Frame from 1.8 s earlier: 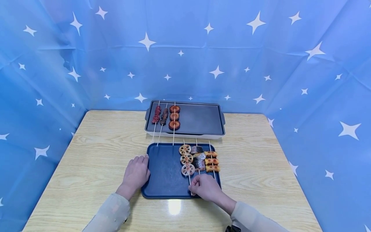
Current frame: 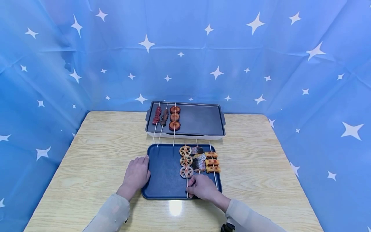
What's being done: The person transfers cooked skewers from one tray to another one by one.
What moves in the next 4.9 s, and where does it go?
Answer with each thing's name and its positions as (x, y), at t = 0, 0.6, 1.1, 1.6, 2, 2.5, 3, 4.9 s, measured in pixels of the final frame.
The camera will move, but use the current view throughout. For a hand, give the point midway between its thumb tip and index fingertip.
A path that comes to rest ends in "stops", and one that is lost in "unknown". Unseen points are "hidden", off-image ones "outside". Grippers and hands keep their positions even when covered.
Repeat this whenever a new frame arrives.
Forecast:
right hand: (192, 190) (195, 179) (196, 165) (192, 156) (186, 154) (180, 144) (177, 141) (178, 141)

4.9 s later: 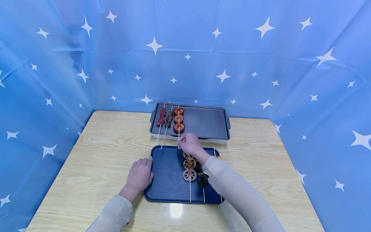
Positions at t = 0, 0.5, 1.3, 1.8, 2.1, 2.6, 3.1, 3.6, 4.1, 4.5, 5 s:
round orange-brown mushroom skewer: (179, 119) (179, 118) (182, 120) (187, 124) (189, 127) (188, 134) (182, 148) (179, 161) stops
right hand: (183, 143) (183, 143) (186, 149) (193, 155) (196, 159) (201, 169) (202, 182) (200, 196) (197, 196) (195, 197) (190, 195)

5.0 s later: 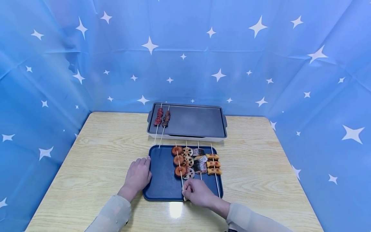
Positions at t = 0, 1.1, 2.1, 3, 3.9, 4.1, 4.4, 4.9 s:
right hand: (188, 193) (179, 194) (180, 195) (183, 187) (204, 152) (213, 151) (223, 158) (230, 180)

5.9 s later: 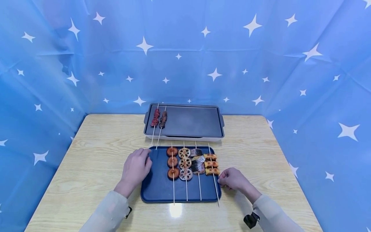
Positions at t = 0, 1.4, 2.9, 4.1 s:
dark brown meat skewer: (163, 120) (164, 120) (167, 120) (173, 121)
left hand: (154, 155) (167, 145) (171, 143) (172, 153)

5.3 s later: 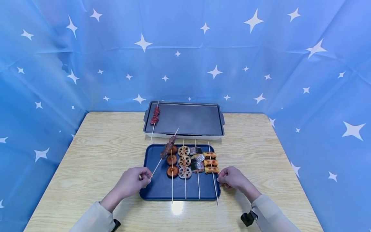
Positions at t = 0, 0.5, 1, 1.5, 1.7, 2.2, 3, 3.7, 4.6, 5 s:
dark brown meat skewer: (168, 148) (160, 157) (158, 158) (161, 159) stops
left hand: (154, 180) (145, 189) (146, 192) (155, 193) (159, 192) (162, 192) (163, 191) (156, 169) (155, 141) (157, 138)

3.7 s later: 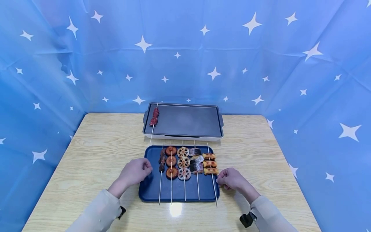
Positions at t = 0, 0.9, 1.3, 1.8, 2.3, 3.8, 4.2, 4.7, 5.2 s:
red meat skewer: (155, 117) (155, 117) (154, 118) (155, 118) (155, 118) (150, 122) (150, 128) (153, 141) (153, 154)
left hand: (155, 170) (155, 142) (156, 139) (157, 139) (157, 137) (154, 149) (154, 158) (152, 174) (149, 189)

